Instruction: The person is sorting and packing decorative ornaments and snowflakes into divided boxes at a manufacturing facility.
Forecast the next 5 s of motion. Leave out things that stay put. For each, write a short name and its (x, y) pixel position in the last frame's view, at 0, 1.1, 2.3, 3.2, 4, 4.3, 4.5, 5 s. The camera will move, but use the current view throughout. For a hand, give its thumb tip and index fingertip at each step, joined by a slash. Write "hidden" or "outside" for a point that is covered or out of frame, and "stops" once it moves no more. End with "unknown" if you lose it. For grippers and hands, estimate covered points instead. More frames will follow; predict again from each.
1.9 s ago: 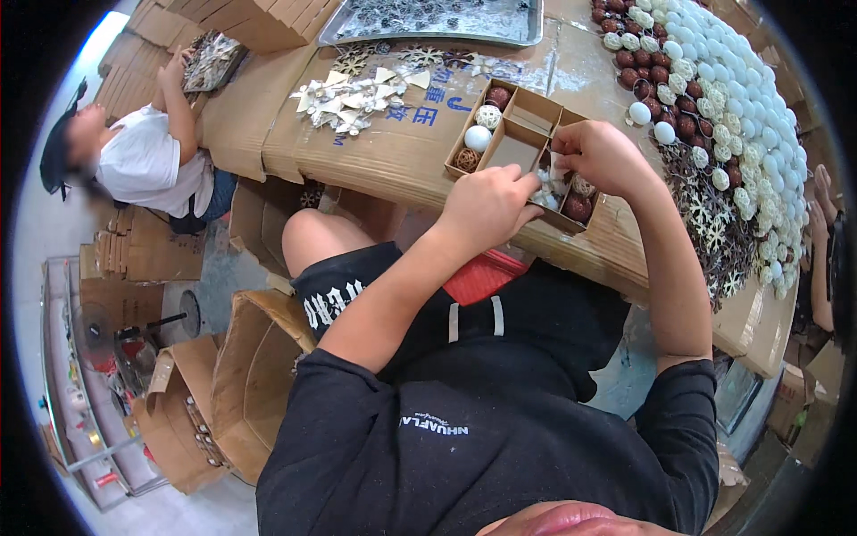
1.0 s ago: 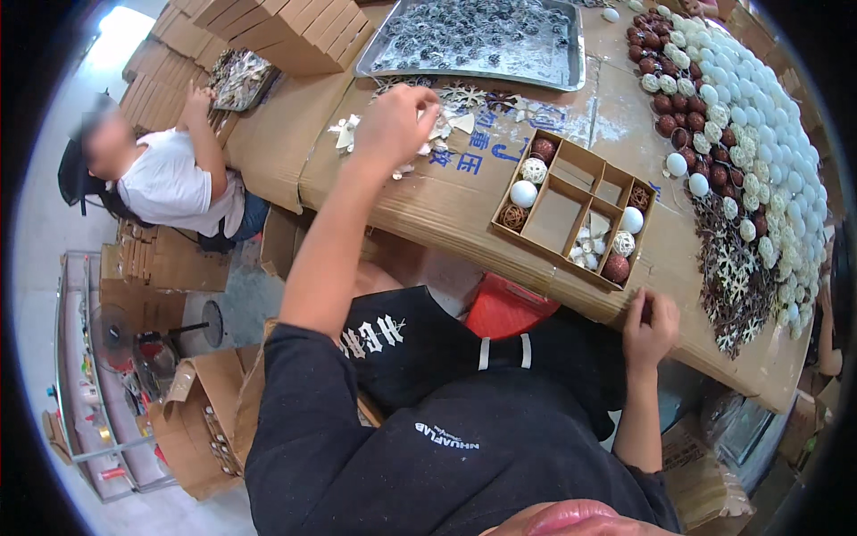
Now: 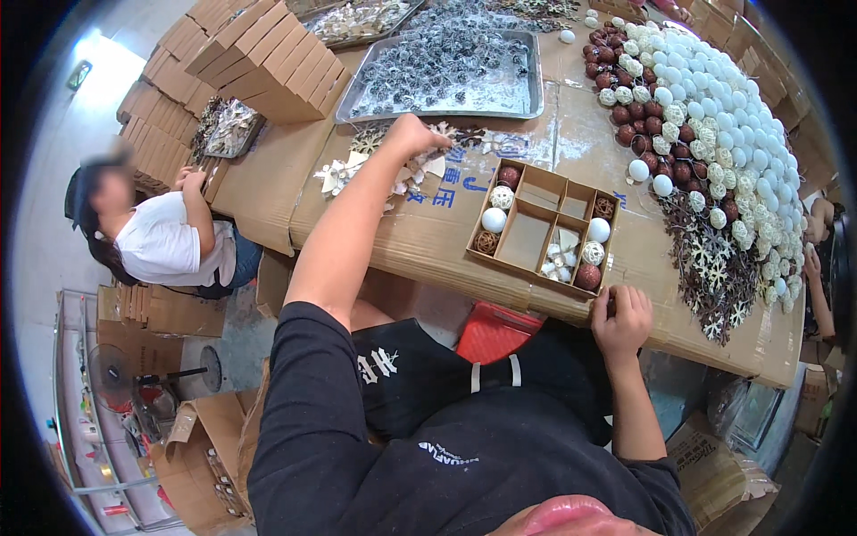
bunch of wooden snowflake ornaments: (441, 134) (533, 236) (499, 242) (534, 253) (522, 261) (522, 254) (542, 280) (545, 294)
left hand: (448, 144)/(426, 142) (516, 240)/(511, 212) (481, 233)/(479, 223) (521, 271)/(512, 262) (522, 264)/(532, 242) (526, 261)/(527, 243) (534, 279)/(531, 250) (551, 293)/(539, 272)
right hand: (607, 290)/(612, 298) (567, 260)/(561, 232) (590, 214)/(564, 194) (573, 200)/(576, 233) (551, 197)/(562, 230) (562, 209)/(572, 239) (575, 235)/(584, 260) (551, 234)/(565, 256)

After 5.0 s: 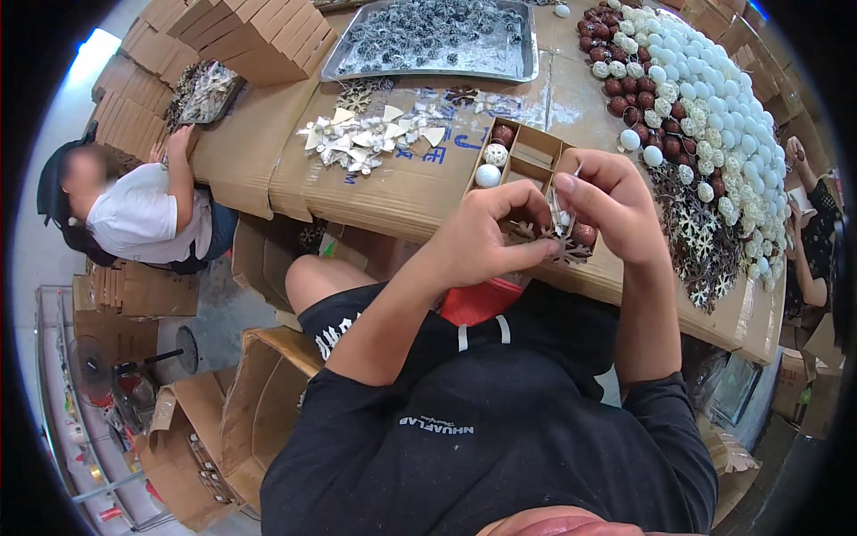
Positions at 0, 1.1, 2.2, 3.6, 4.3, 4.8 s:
bunch of wooden snowflake ornaments: (561, 241) (529, 251) (507, 237) (388, 193) (386, 163) (437, 191)
wooden snowflake ornament: (462, 95) (462, 95) (462, 95) (454, 101) (449, 91) (466, 199)
left hand: (552, 249)/(538, 227) (541, 257)/(549, 230) (525, 247)/(524, 240) (373, 148)/(383, 101) (408, 146)/(370, 106) (469, 193)/(453, 122)
right hand: (558, 186)/(569, 210) (557, 187)/(555, 205) (557, 177)/(552, 199) (465, 97)/(459, 95) (469, 81)/(473, 86) (517, 161)/(510, 170)

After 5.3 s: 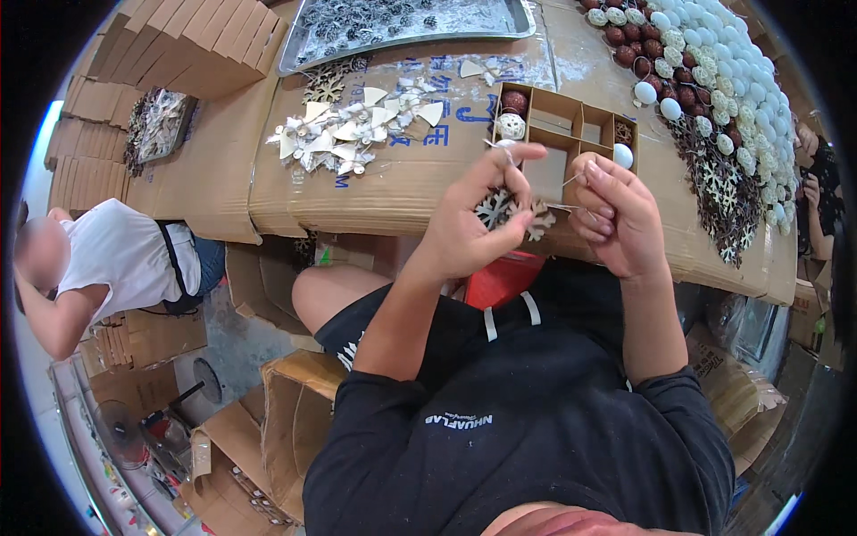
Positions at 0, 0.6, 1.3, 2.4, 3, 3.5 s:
bunch of wooden snowflake ornaments: (495, 209) (496, 235) (380, 174) (436, 163) stops
wooden snowflake ornament: hidden hidden (289, 95) (326, 84) (330, 34) (371, 41)
left hand: (527, 217)/(536, 157) (503, 247)/(528, 212) (385, 180)/(384, 112) (437, 169)/(423, 100) (434, 129)/(437, 94) (428, 131)/(434, 96)
right hand: (591, 161)/(577, 175) (521, 144)/(508, 145) (378, 125)/(384, 121) (313, 82)/(332, 68) outside/(326, 7) (345, 10)/(346, 23)

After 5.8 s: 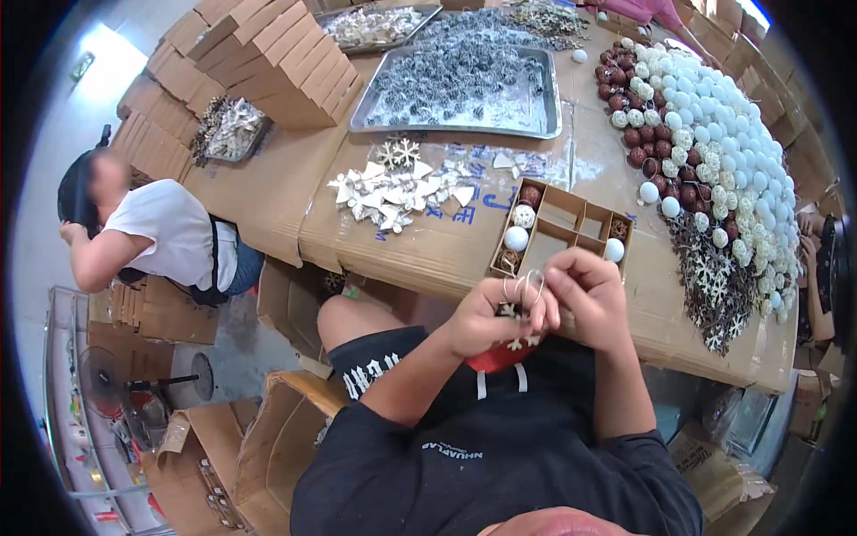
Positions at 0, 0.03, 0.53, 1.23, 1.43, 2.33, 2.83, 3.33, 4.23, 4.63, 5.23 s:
bunch of wooden snowflake ornaments: (513, 326) (517, 326) (517, 352) (522, 364) (513, 360) (512, 307) (516, 287) (571, 189) (551, 211) stops
left hand: (534, 318)/(541, 314) (533, 329)/(544, 320) (524, 367)/(574, 313) (522, 384)/(570, 370) (523, 331)/(546, 349) (486, 273)/(516, 291) (483, 257)/(509, 266) (534, 257)/(518, 233) (534, 276)/(515, 258) (535, 298)/(542, 291) (475, 222)/(473, 210)
right hand: (555, 264)/(550, 270) (552, 269)/(546, 275) (541, 329)/(534, 326) (548, 343)/(542, 342) (568, 314)/(564, 331) (521, 338)/(530, 316) (523, 312)/(529, 283) (581, 193)/(582, 187) (634, 224)/(632, 228) (628, 284)/(627, 292) (622, 285)/(623, 292)

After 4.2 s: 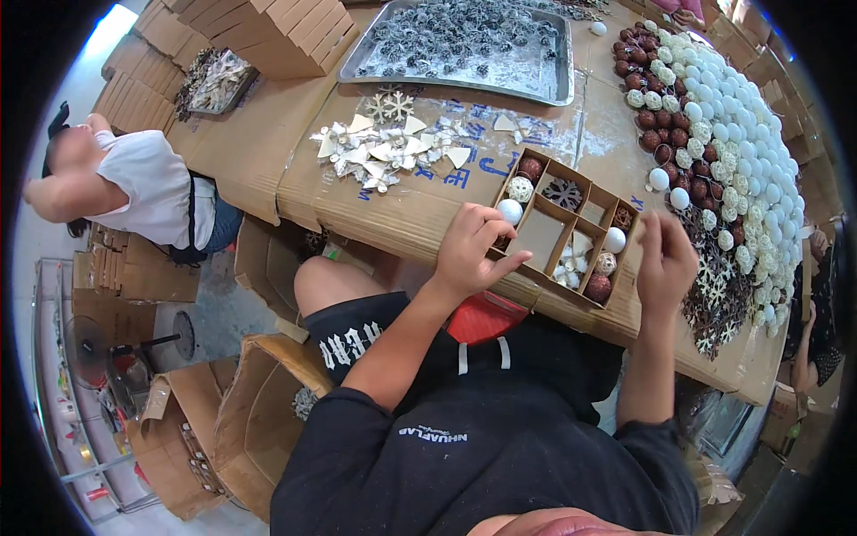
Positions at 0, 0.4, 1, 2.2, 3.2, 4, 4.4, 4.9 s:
left hand: (531, 257)/(512, 235) (529, 279)/(537, 272) (472, 192)/(471, 178) (402, 54)/(393, 46) (395, 6)/(393, 10) (370, 3)/outside outside (487, 26)/(466, 25)
right hand: (644, 217)/(641, 220) (627, 277)/(625, 284) (622, 277)/(621, 284) (597, 277)/(604, 292) (593, 264)/(598, 274) (591, 275)/(598, 283) (604, 278)/(609, 286) (606, 279)/(611, 287)

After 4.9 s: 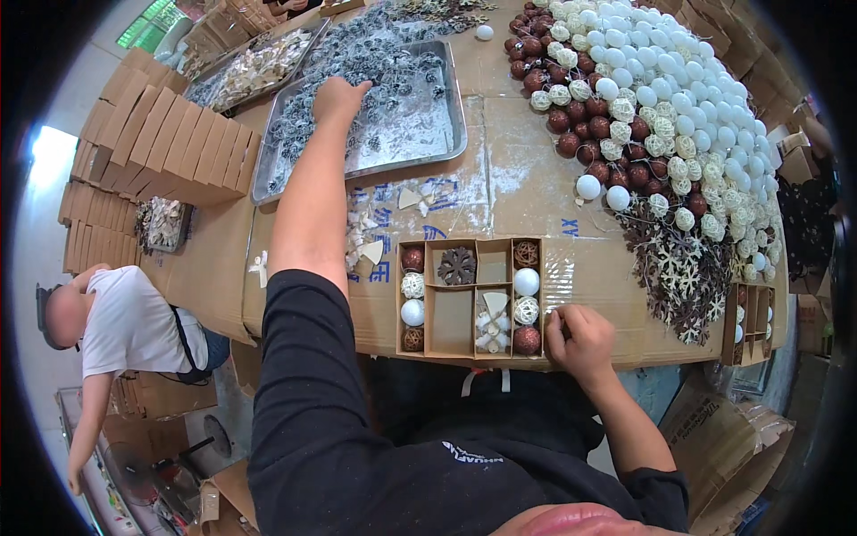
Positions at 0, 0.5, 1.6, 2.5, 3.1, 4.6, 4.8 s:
frosted pine cone ornaments: hidden hidden hidden (374, 59) (378, 141) (438, 291) (452, 296)
left hand: (367, 85)/(348, 91) (346, 67)/(344, 78) (419, 72)/(406, 57) (389, 40)/(378, 47) (373, 130)/(372, 137) (443, 249)/(475, 243) (473, 277)/(485, 255)
right hand: (554, 314)/(561, 320) (552, 315)/(562, 324) (547, 320)/(558, 329) (547, 314)/(557, 322) (554, 306)/(561, 311) (510, 268)/(511, 232) (488, 270)/(490, 216)

